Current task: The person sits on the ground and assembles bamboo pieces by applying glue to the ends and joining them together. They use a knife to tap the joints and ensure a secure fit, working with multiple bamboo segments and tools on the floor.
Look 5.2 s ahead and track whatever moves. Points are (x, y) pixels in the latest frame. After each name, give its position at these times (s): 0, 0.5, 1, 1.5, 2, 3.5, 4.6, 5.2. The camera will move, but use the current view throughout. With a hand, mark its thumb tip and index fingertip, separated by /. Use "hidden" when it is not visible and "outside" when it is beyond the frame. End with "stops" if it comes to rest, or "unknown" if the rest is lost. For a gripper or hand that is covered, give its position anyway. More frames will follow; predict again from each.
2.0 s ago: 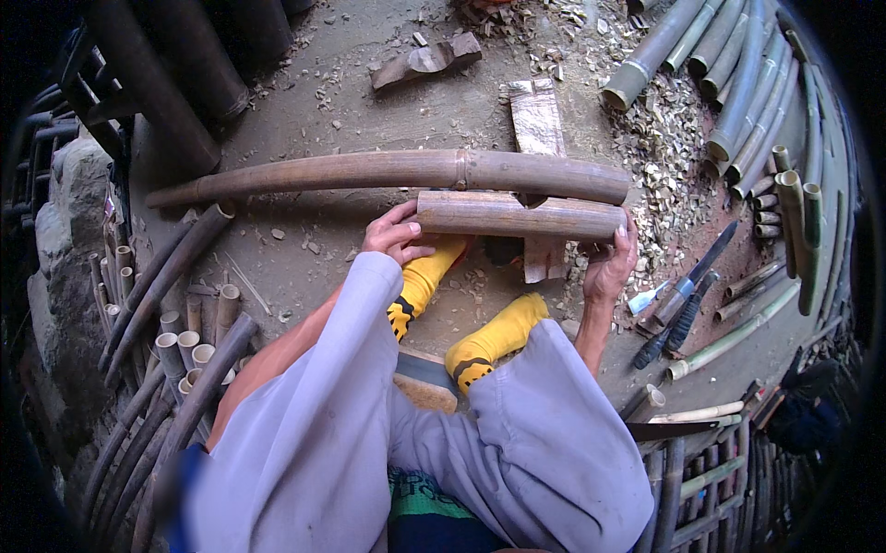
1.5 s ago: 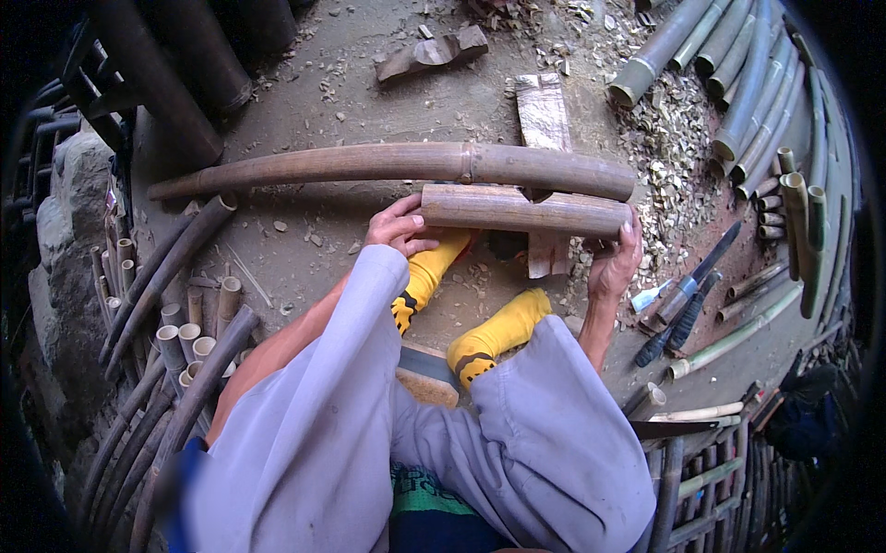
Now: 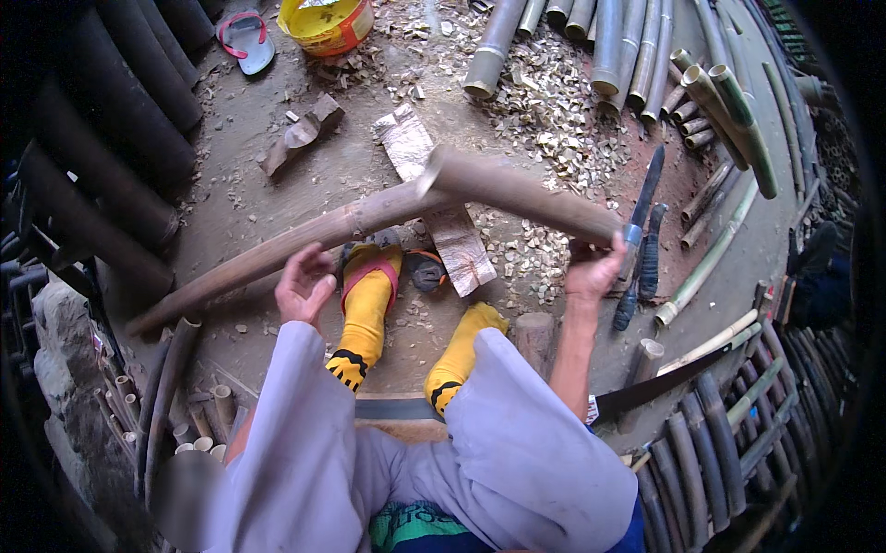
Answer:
short notched bamboo tube: (523, 196) (563, 156) (536, 148) (589, 178) (647, 76) stops
long brown bamboo pole: (330, 229) (353, 220) (377, 200) (381, 190) (378, 204) (361, 206) stops
large knife with metal collar: (638, 221) (638, 221) (638, 221) (638, 221) (644, 212) (473, 223) (476, 221) (462, 223)
left hand: (332, 281)/(316, 245) (309, 256)/(309, 223) (361, 236)/(359, 197) (349, 234)/(342, 197) (364, 236)/(358, 201) (319, 247)/(307, 222) (311, 246)/(302, 221) (309, 245)/(299, 225)
right hand: (621, 234)/(608, 216) (561, 241)/(587, 232) (612, 254)/(633, 241) (547, 233)/(592, 210) (635, 200)/(657, 190) (465, 266)/(471, 265) (469, 261)/(473, 260) (449, 263)/(451, 265)

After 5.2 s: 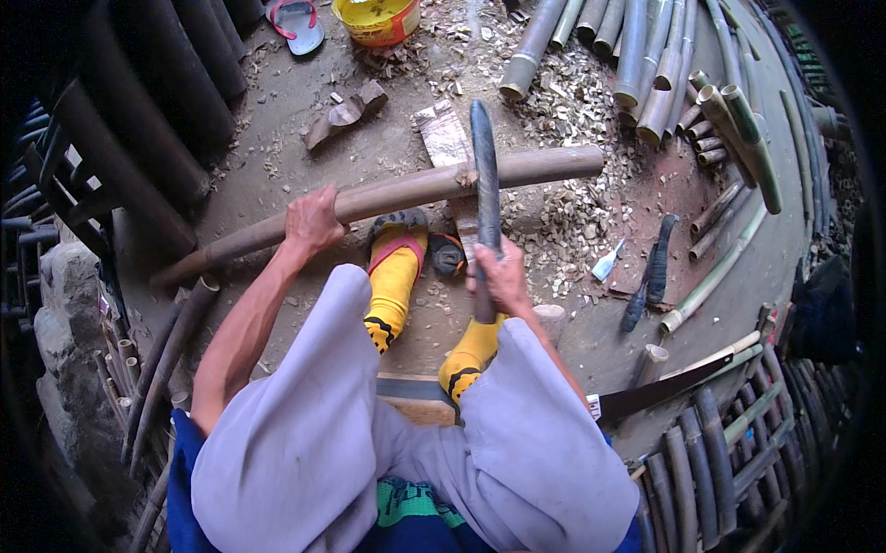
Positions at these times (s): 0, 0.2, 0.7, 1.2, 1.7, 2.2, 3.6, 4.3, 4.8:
large knife with metal collar: (487, 212) (552, 221) (481, 211) (545, 216) (545, 216) (525, 213) (507, 212) (464, 218) (470, 217)
right hand: (473, 246)/(474, 250) (525, 228)/(521, 231) (472, 247)/(477, 251) (523, 223)/(519, 230) (533, 236)/(532, 238) (501, 226)/(499, 234) (494, 229)/(492, 237) (456, 248)/(456, 255) (467, 248)/(468, 255)

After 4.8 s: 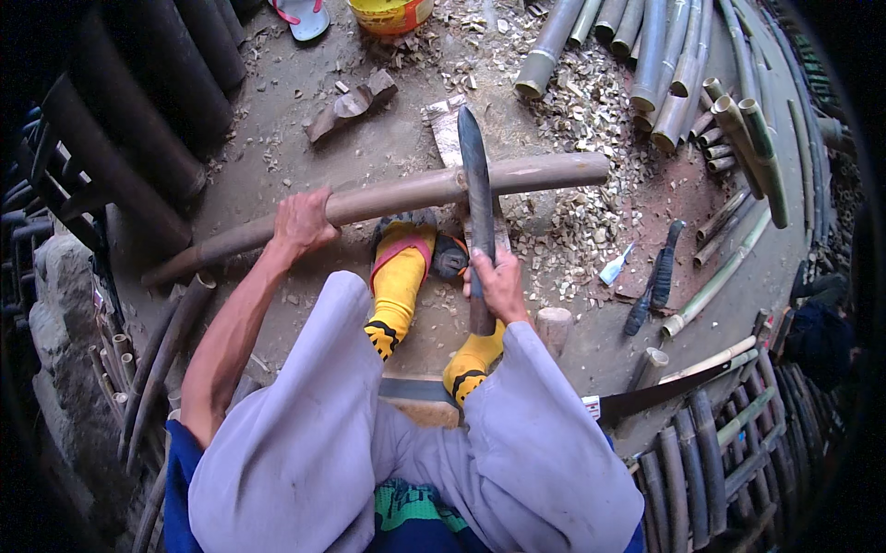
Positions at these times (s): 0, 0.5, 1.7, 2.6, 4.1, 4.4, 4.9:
long brown bamboo pole: (385, 198) (387, 196) (389, 201) (439, 187) (448, 184) stops
large knife with metal collar: (480, 218) (516, 215) (538, 233) (538, 195) (582, 199) (568, 198) (586, 200)
left hand: (329, 226)/(323, 202) (330, 224)/(325, 198) (334, 222)/(333, 202) (401, 218)/(395, 184) (408, 213)/(404, 178) (409, 213)/(399, 178) (411, 217)/(395, 182)
right hand: (476, 250)/(476, 257) (498, 235)/(488, 241) (510, 279)/(526, 255) (531, 253)/(547, 212) (543, 235)/(571, 201) stops

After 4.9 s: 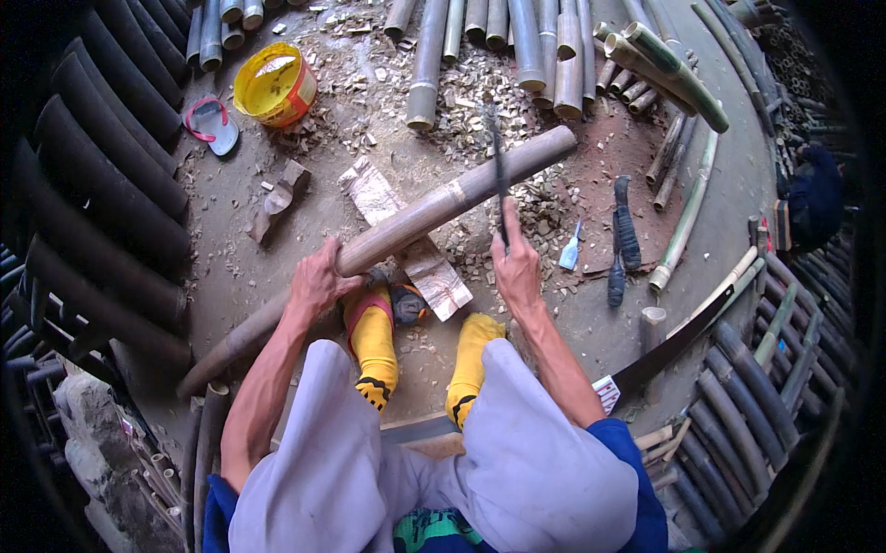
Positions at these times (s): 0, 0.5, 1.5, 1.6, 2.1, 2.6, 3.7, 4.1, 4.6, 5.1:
long brown bamboo pole: (382, 238) (373, 243) (376, 241) (372, 244) (372, 244) (372, 247) (370, 249) (379, 243) (380, 244) (326, 274)
large knife with metal collar: (503, 200) (458, 213) (483, 202) (428, 253) (441, 222) (510, 186) (441, 234) (502, 191) (466, 212) (471, 216)
right hand: (480, 251)/(485, 210) (483, 252)/(480, 214) (478, 245)/(485, 205) (470, 263)/(465, 225) (457, 272)/(448, 235) (492, 238)/(496, 196) (480, 262)/(469, 223) (480, 251)/(481, 208) (488, 254)/(489, 215) (497, 254)/(495, 221)

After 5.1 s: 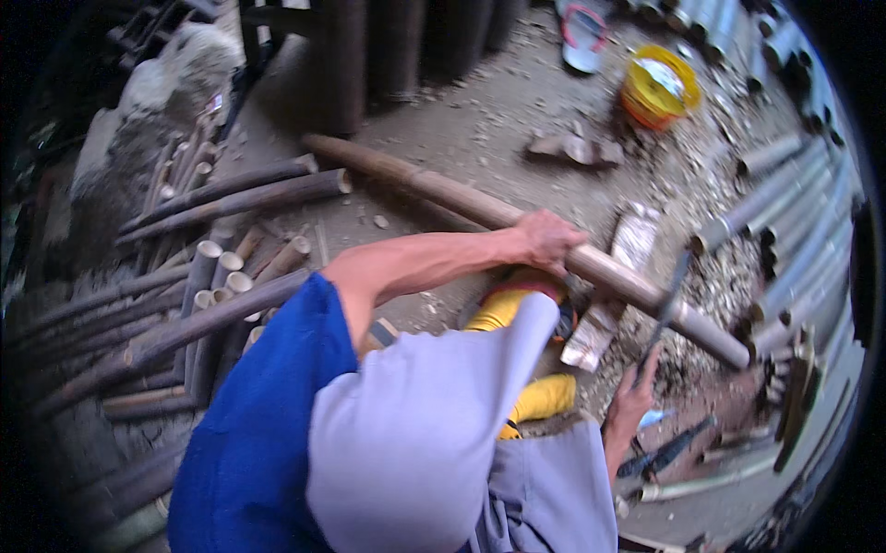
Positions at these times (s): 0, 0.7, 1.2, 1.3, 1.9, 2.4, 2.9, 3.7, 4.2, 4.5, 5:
long brown bamboo pole: (533, 232) (584, 261) (591, 266) (590, 263) (591, 264) (560, 234) (518, 216) (523, 197) (522, 250) (538, 260) (541, 264)
large knife with metal collar: (656, 335) (647, 321) (656, 325) (656, 328) (659, 333) (711, 403) (720, 387) stops
small white glue bottle: (652, 418) (652, 418) (652, 418) (652, 418) (652, 418) (652, 418) (652, 418) (652, 418) (631, 417) (639, 412) (663, 387)
pale flat wooden plank: (606, 297) (606, 297) (606, 297) (606, 297) (606, 297) (606, 297) (606, 297) (622, 325) stops
left hand: (553, 275)/(568, 241) (545, 269)/(559, 239) (549, 267)/(558, 246) (552, 269)/(558, 247) (552, 268)/(559, 253) (486, 231)/(497, 205) (443, 211)/(459, 185) (439, 197)/(455, 172) (442, 232)/(460, 211) (479, 250)/(509, 221) (509, 271)/(534, 238)
right hand: (632, 369)/(653, 350) (630, 361)/(658, 337) (621, 358)/(652, 337) (628, 359)/(660, 337) (635, 364)/(664, 349) (694, 397)/(718, 406) (656, 363)/(683, 365) (615, 381)/(645, 383) (622, 410)/(621, 416) (623, 411)/(626, 415) (648, 390)/(659, 390)

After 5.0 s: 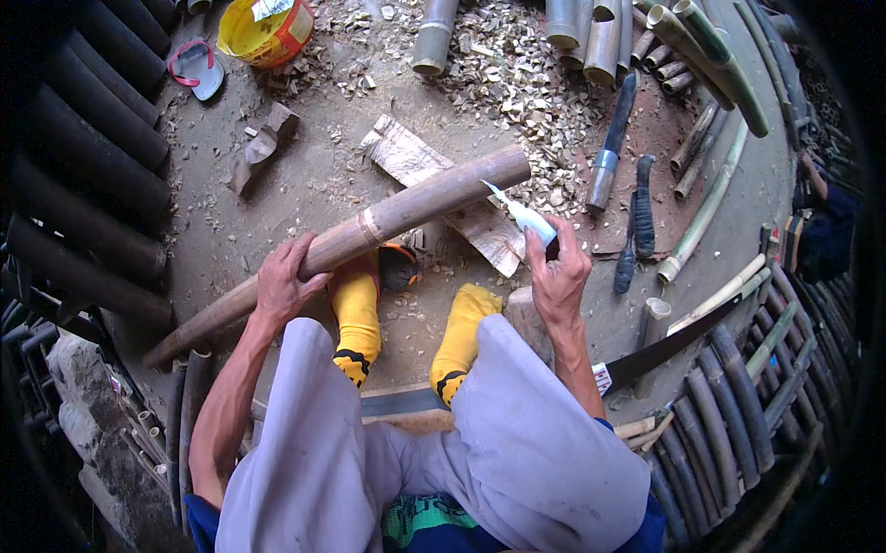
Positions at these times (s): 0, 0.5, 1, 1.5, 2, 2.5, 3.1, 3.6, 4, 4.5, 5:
small white glue bottle: (530, 221) (531, 219) (536, 216) (534, 217) (519, 220) (522, 218) (528, 216) (547, 211) stops
right hand: (531, 232)/(543, 219) (533, 229)/(546, 213) (537, 226)/(550, 210) (535, 227)/(547, 210) (524, 230)/(535, 213) (526, 229)/(537, 212) (531, 227)/(542, 210) (547, 222)/(560, 207) stops

